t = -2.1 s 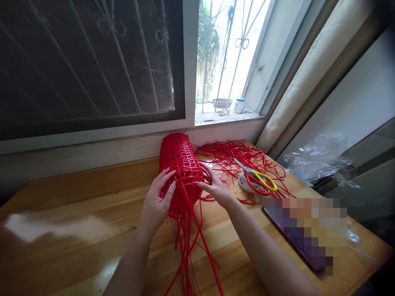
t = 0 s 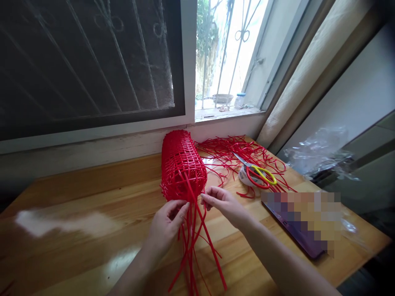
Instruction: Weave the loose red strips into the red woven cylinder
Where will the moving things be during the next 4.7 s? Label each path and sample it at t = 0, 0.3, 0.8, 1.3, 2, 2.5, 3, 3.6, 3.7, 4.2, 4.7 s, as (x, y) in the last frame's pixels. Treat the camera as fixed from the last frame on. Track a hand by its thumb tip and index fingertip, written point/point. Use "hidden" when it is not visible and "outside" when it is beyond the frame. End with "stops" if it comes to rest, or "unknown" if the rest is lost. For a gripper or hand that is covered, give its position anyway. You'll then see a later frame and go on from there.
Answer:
red woven cylinder basket: (182, 167) (182, 168) (182, 168) (171, 170) (169, 172) stops
left hand: (188, 207)/(190, 205) (190, 205)/(192, 204) (181, 176)/(182, 167) (168, 183)/(175, 173) (160, 199)/(161, 193) (190, 218)/(190, 212) (188, 228)/(192, 228) (183, 236)/(191, 221) (176, 229)/(184, 223) (155, 215)/(161, 201) (152, 211)/(159, 199)
right hand: (202, 195)/(205, 202) (203, 200)/(203, 194) (194, 194)/(198, 192) (184, 214)/(182, 212) (185, 215)/(184, 221) (181, 230)/(186, 237) (182, 227)/(187, 242) (183, 227)/(182, 237) (181, 231)/(182, 238) (177, 203)/(173, 205) (177, 199)/(170, 195)

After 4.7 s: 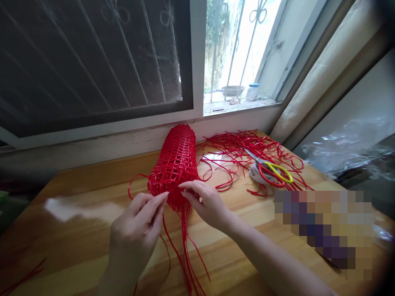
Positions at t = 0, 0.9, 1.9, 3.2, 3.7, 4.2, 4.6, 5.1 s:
left hand: (161, 205)/(168, 194) (172, 200)/(175, 195) (172, 188)/(172, 187) (173, 187)/(176, 185) (176, 189)/(183, 185) (183, 190)/(190, 188) (181, 190)/(209, 179) (177, 185)/(197, 168)
right hand: (185, 194)/(178, 190) (188, 194)/(183, 192) (185, 194)/(185, 196) (183, 196)/(182, 195) (189, 198)/(186, 196) (188, 199)/(185, 198) (194, 197)/(191, 194) (197, 196)/(193, 190)

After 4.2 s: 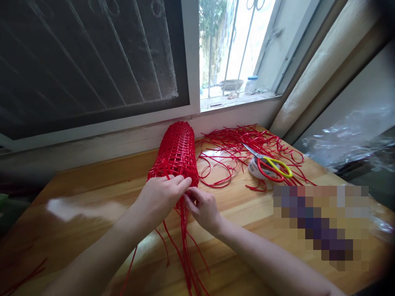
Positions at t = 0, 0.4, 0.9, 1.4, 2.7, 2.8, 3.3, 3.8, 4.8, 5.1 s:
left hand: (180, 188)/(187, 186) (177, 188)/(205, 176) (173, 183)/(192, 165) (178, 183)/(198, 170) (197, 214)/(197, 206) (203, 212)/(200, 201) (185, 195)/(187, 199) (184, 195)/(183, 200) (186, 193)/(187, 200) (187, 193)/(188, 200)
right hand: (185, 196)/(183, 195) (192, 194)/(189, 191) (194, 194)/(190, 188) (189, 199)/(184, 196) (200, 191)/(197, 187) (199, 189)/(196, 187) (183, 183)/(183, 184) (190, 183)/(188, 181) (194, 198)/(193, 200) (193, 190)/(190, 192)

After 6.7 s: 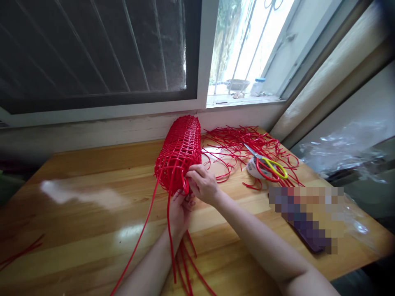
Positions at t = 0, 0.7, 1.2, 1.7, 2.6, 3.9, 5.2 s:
red woven cylinder basket: (180, 154) (181, 154) (184, 154) (188, 153) (180, 153) (205, 158) (164, 164)
left hand: (188, 189)/(186, 189) (210, 218)/(201, 218) (186, 202)/(185, 193) (201, 185)/(194, 176) (184, 169)/(179, 173) (209, 158)/(221, 157) (199, 166)/(195, 154)
right hand: (189, 178)/(185, 178) (190, 196)/(192, 198) (190, 207)/(194, 208) unknown

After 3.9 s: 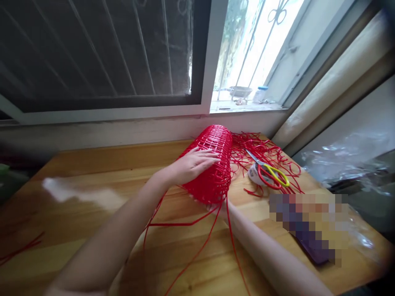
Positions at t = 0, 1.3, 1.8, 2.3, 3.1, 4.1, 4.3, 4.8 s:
red woven cylinder basket: (208, 163) (168, 167) (174, 172) (186, 163) (203, 153) stops
left hand: (212, 163)/(224, 162) (202, 171)/(199, 158) unknown

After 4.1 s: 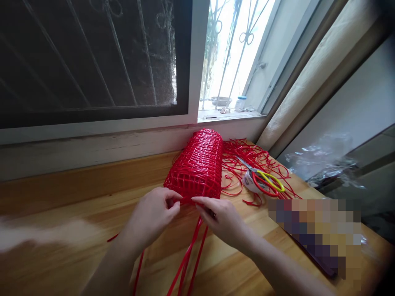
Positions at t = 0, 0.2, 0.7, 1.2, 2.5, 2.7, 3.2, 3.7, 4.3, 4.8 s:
left hand: (179, 202)/(185, 200) (179, 202)/(184, 200) (178, 198)/(186, 195) (178, 199)/(187, 198) (176, 199)/(187, 198) (178, 199)/(189, 198) (182, 199)/(188, 198) (189, 201)/(194, 193) (179, 203)/(193, 195) (191, 200)/(195, 196)
right hand: (199, 207)/(190, 201) (197, 213)/(190, 196) (199, 210)/(193, 205) (215, 199)/(222, 184) (203, 193)/(205, 171) (205, 194)/(205, 171) (208, 197)/(203, 172) (210, 199)/(205, 173) (207, 200)/(203, 177) (206, 197)/(208, 192)

